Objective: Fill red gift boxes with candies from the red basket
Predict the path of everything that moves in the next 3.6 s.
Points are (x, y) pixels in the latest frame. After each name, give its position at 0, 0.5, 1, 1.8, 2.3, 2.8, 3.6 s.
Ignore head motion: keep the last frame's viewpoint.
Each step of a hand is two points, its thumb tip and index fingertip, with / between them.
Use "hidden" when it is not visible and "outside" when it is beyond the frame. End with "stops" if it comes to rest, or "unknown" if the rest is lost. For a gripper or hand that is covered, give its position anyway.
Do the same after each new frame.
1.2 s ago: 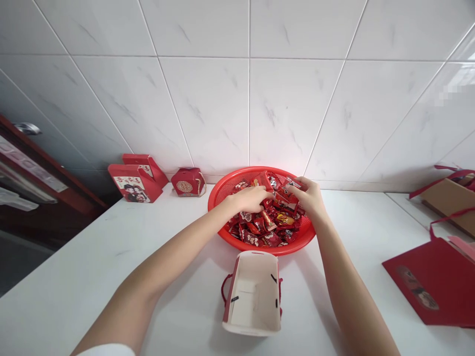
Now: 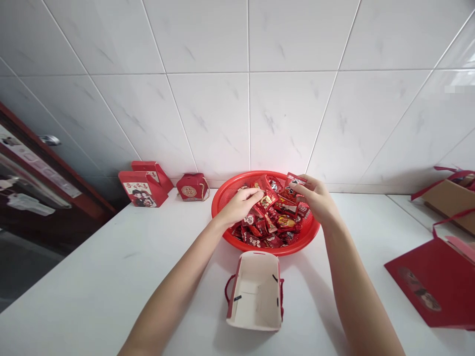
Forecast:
red and white wrapped candy: (295, 181) (286, 211) hidden hidden hidden hidden hidden
red and gold wrapped candy: (265, 201) (269, 208) (271, 201) (270, 204) (271, 203) stops
left hand: (268, 192)/(261, 204) (270, 200)/(256, 213) (272, 207)/(273, 205) (274, 211)/(274, 208) (275, 211)/(276, 210) (270, 203)/(273, 203) (270, 201)/(270, 211)
right hand: (289, 182)/(289, 183) (274, 221)/(269, 217) (269, 212)/(278, 213) (274, 208)/(274, 206) (273, 203)/(277, 205) (282, 194)/(288, 198) (282, 195)/(287, 199)

